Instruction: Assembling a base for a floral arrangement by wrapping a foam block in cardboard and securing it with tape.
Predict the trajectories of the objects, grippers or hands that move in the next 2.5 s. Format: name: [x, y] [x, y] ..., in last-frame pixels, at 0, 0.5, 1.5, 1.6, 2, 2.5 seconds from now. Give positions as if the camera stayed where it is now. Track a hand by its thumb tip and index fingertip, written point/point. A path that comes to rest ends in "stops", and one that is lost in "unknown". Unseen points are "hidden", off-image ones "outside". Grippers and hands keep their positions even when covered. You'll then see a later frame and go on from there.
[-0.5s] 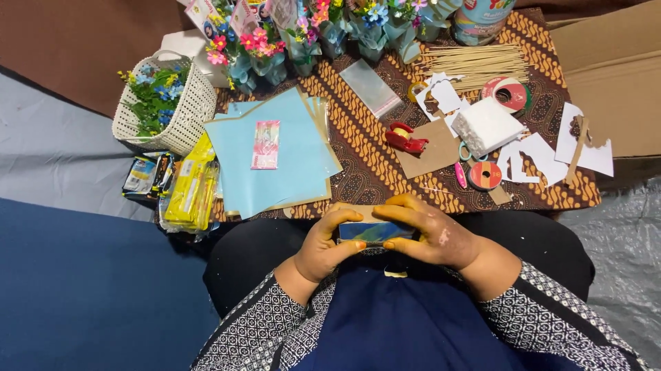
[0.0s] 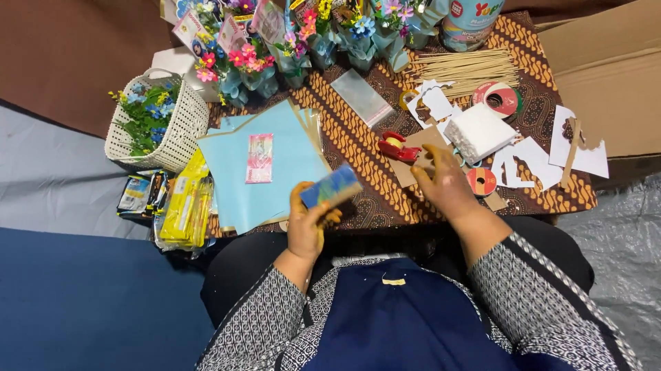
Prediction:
cardboard-wrapped foam block: [330, 190] [329, 135] [262, 164] [246, 164] [258, 161] [296, 150]
red tape dispenser: [398, 147] [376, 165] [297, 223] [289, 222] [296, 225] [310, 210]
left hand: [324, 201]/[309, 183] [327, 149]/[306, 136] [262, 188]/[224, 177] [248, 187]/[211, 175] [252, 183]/[231, 171] [282, 167]/[286, 170]
right hand: [413, 171]/[424, 146] [382, 184]/[392, 173] [340, 235]/[343, 231] [344, 237]/[347, 232] [340, 236]/[346, 235] [361, 219]/[362, 216]

